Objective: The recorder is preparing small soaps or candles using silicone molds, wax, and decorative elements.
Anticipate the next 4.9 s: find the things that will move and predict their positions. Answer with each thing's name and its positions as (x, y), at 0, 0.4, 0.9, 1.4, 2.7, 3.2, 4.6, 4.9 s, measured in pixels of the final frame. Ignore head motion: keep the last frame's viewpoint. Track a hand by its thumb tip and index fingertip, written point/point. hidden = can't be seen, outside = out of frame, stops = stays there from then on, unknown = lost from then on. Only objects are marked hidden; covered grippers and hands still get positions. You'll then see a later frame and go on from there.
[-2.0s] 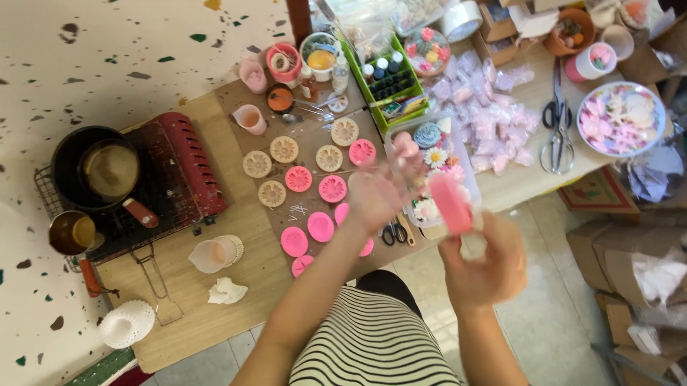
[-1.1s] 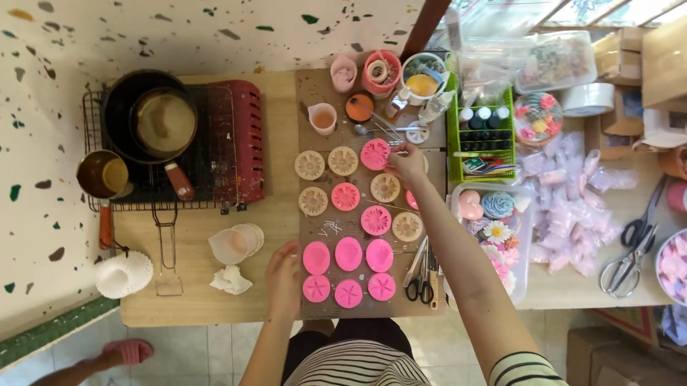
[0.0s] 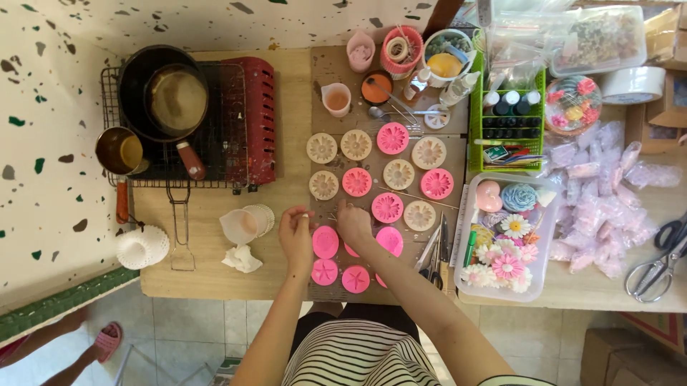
large beige flower silicone mold: (429, 152) (429, 152) (429, 152) (428, 143) (483, 267) (472, 262) (432, 150) (433, 150)
left hand: (304, 216)/(304, 209) (345, 174)/(346, 168) (420, 153)/(421, 132) (422, 150)/(427, 137) (469, 286)/(465, 261) (467, 285)/(460, 260) (423, 150)/(420, 143) (425, 147)/(420, 140)
right hand: (344, 215)/(344, 208) (336, 214)/(337, 205) (386, 236)/(385, 224) (476, 239)/(492, 226) (484, 277)/(523, 296) (475, 271)/(512, 281) (444, 156)/(450, 156) (442, 153)/(448, 156)

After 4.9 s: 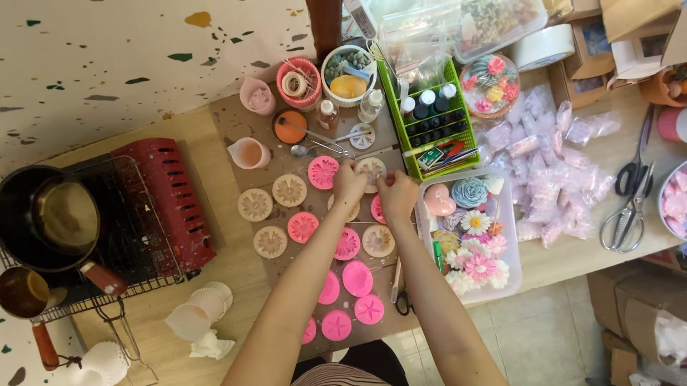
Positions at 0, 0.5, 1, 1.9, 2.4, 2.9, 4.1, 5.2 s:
beige flower silicone mold: (270, 241) (270, 241) (270, 241) (270, 241) (272, 237) (267, 241) outside outside
left hand: (364, 170)/(357, 163) (365, 167)/(359, 154) (354, 206)/(349, 185) (253, 257)/(252, 258) (269, 245)/(261, 237) (264, 257)/(263, 246) outside outside
right hand: (379, 175)/(388, 176) (379, 172)/(386, 174) (373, 171)/(377, 167) (300, 260)/(304, 249) (299, 259)/(302, 253) (315, 275)/(313, 265) outside outside

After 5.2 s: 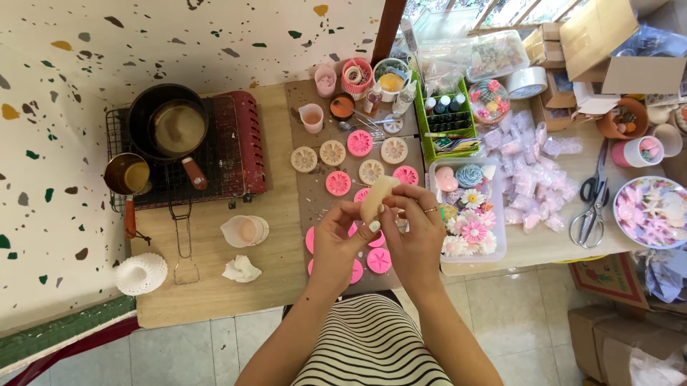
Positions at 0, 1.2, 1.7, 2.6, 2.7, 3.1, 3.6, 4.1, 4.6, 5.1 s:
beige flower silicone mold: (377, 198) (365, 208) (366, 201) (343, 192) (340, 192) (335, 192) (336, 194) (328, 172) (318, 174) (326, 191)
left hand: (375, 224)/(369, 212) (369, 209)/(369, 205) (371, 203)/(369, 202) (330, 183)/(338, 183) (328, 185)/(337, 184) (325, 185)/(335, 186) (330, 186)/(336, 186) (322, 194)/(321, 179) (309, 176)/(312, 173) (318, 189)/(318, 189)
right hand: (384, 206)/(388, 200) (387, 204)/(395, 205) (378, 209)/(393, 210) (362, 191)/(360, 184) (358, 191)/(357, 184) (342, 198)/(341, 192) (338, 200)/(340, 195) (372, 182)/(360, 176) (390, 187)/(373, 190) (422, 246)/(426, 239)

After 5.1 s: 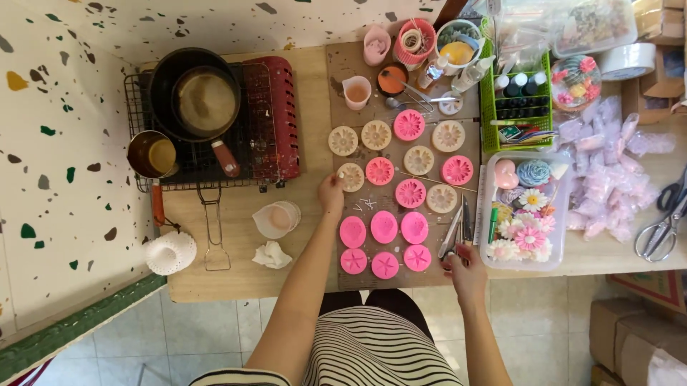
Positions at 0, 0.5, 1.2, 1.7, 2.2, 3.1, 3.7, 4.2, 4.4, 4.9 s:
coral pink flower silicone mold: (379, 170) (379, 170) (379, 170) (384, 160) (398, 170) (419, 222) (384, 208) (374, 167) stops
left hand: (341, 174)/(341, 173) (345, 171)/(334, 164) (351, 166)/(349, 159) (379, 176)/(381, 164) (379, 174)/(376, 166) (400, 211)/(395, 197) (369, 202)/(366, 195) (321, 222)/(322, 216) (312, 224)/(316, 222) (313, 212)/(313, 211)
right hand: (452, 254)/(457, 245) (462, 262)/(464, 263) (360, 204)/(362, 198) (389, 212)/(389, 205) (416, 193)/(419, 186) (417, 209)/(418, 204) (394, 199)/(398, 193) (385, 174)/(393, 174) (384, 177)/(391, 179) (357, 208)/(355, 205)

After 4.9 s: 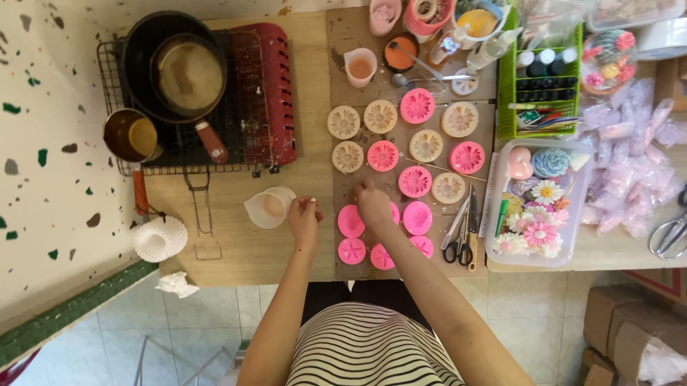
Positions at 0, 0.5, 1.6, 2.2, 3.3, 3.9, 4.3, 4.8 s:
beige flower silicone mold: (426, 145) (426, 145) (448, 166) (446, 188) (438, 193) (414, 149) (415, 139) (418, 136)
left hand: (313, 200)/(313, 198) (390, 152)/(391, 140) (428, 170)/(429, 158) (437, 196)/(432, 181) (426, 202)/(425, 188) (399, 148)/(399, 141) (406, 138)/(405, 129) (370, 158)/(370, 151)
right hand: (359, 196)/(357, 193) (391, 207)/(391, 199) (466, 188)/(471, 183) (456, 205)/(463, 201) (434, 203)/(436, 198) (431, 155)/(437, 148) (422, 148)/(431, 142) (419, 144)/(421, 142)

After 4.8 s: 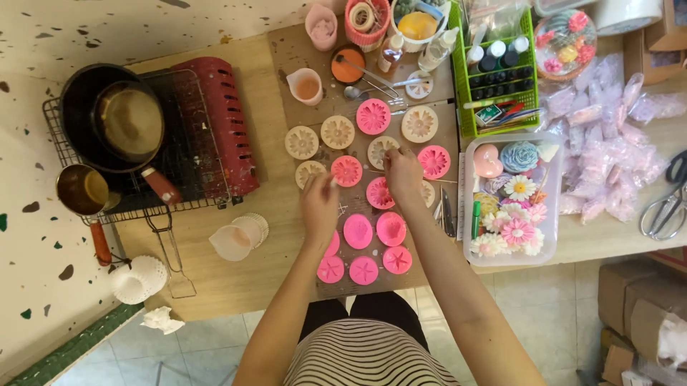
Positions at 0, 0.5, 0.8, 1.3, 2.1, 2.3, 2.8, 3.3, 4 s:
pink flower silicone mold: (434, 162) (434, 162) (434, 162) (434, 162) (444, 158) (439, 168) (482, 234) (471, 251) (451, 249)
left hand: (332, 184)/(332, 176) (281, 259)/(283, 253) (283, 261)/(282, 253) (315, 236)/(314, 224) (429, 177)/(439, 162) (425, 176)/(427, 167) (460, 227)/(458, 211) (455, 252)/(453, 232) (453, 271)/(447, 254)
right hand: (386, 159)/(387, 156) (387, 150)/(390, 151) (346, 205)/(344, 201) (344, 209)/(342, 201) (467, 267)/(466, 261) (474, 259)/(472, 252) (509, 249)/(514, 246) (493, 273)/(498, 271) (466, 266)/(468, 264)

